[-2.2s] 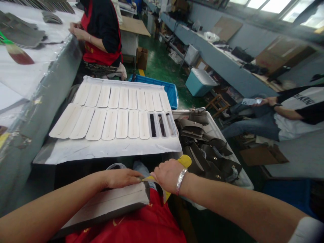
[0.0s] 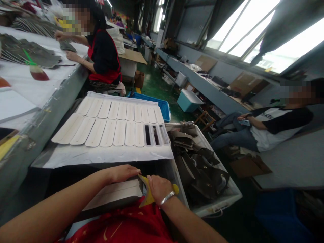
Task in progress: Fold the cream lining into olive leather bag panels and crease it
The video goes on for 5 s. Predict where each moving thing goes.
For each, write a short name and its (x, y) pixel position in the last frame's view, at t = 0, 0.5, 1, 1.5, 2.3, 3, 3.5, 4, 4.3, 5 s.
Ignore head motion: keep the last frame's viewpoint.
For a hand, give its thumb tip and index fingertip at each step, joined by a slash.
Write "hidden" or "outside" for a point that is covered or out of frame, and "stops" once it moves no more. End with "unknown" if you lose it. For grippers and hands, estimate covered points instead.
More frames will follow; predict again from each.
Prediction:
olive leather bag with cream lining: (111, 196) (110, 200) (101, 198) (97, 198) (91, 197) (90, 193) (90, 192) (91, 189) (89, 193) (88, 198)
yellow plastic creasing tool: (153, 190) (150, 197) (155, 205) (168, 220) (150, 199) (146, 193) (144, 189) (144, 181) (142, 180) (153, 173)
left hand: (141, 170)/(141, 176) (146, 176)/(141, 185) (142, 198)/(142, 171) (136, 196)/(143, 171) (134, 191)/(143, 171) (134, 209)/(139, 171) (130, 187)/(138, 171) (131, 179)/(138, 171) (134, 184)/(138, 171) (132, 198)/(134, 172)
right hand: (149, 177)/(151, 182) (148, 182)/(150, 190) (155, 187)/(153, 199) (163, 212)/(165, 211) (143, 196)/(145, 193) unknown

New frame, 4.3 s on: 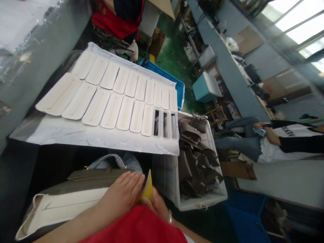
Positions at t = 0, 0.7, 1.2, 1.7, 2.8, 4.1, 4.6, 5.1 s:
olive leather bag with cream lining: (81, 202) (78, 216) (80, 214) (81, 225) (86, 203) (97, 195) (77, 209) (48, 229)
yellow plastic creasing tool: (148, 191) (168, 198) (167, 195) (142, 205) (49, 168) (71, 166) (100, 155) (92, 188)
left hand: (138, 195)/(145, 179) (135, 218)/(141, 183) (135, 214)/(140, 181) (113, 236)/(122, 200) (13, 198)/(39, 198) (49, 190)/(47, 198) (70, 190)/(64, 197) (51, 209)/(68, 185)
right hand: (141, 199)/(142, 185) (164, 192)/(160, 184) (162, 187)/(158, 181) (141, 197)/(135, 191) (3, 206)/(21, 190) (19, 198)/(45, 184) (58, 186)/(64, 183) (65, 187)/(79, 180)

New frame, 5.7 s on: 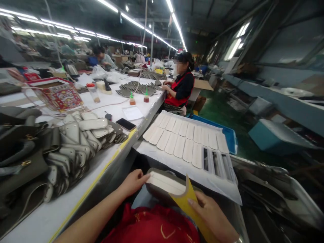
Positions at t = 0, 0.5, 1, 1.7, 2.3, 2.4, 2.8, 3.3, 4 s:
olive leather bag with cream lining: (167, 187) (157, 180) (162, 190) (177, 193) (179, 193) (180, 193) (179, 195) (179, 189) (181, 190)
yellow plastic creasing tool: (193, 211) (173, 189) (158, 173) (155, 175) (175, 225) (173, 225) (140, 211) (139, 202) hidden
left hand: (153, 177)/(149, 183) (151, 184)/(147, 185) (173, 173)/(174, 173) (157, 182)/(151, 184) (154, 178)/(156, 171) (155, 178)/(157, 171) (156, 182)/(160, 171) (161, 173)/(163, 168) (161, 162)/(167, 171)

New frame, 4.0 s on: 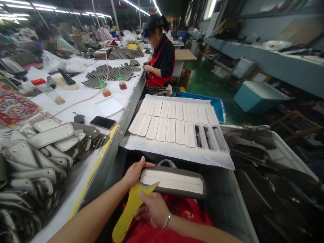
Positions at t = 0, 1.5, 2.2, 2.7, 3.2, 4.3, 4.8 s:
olive leather bag with cream lining: (172, 182) (175, 180) (172, 186) (167, 188) (167, 179) (158, 181) (170, 180)
yellow plastic creasing tool: hidden (143, 197) (160, 201) (145, 155) (136, 154) (145, 147) (135, 154)
left hand: (144, 158)/(154, 166) (163, 161)/(156, 160) (137, 180)/(141, 170) (139, 179)/(141, 168) (138, 175)/(141, 166) (137, 168)/(144, 165) (139, 168)/(144, 166)

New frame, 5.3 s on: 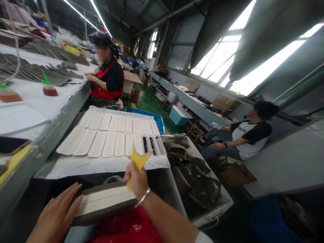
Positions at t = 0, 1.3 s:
yellow plastic creasing tool: (136, 166) (153, 163)
right hand: (130, 162)/(126, 160) (150, 158)/(147, 157)

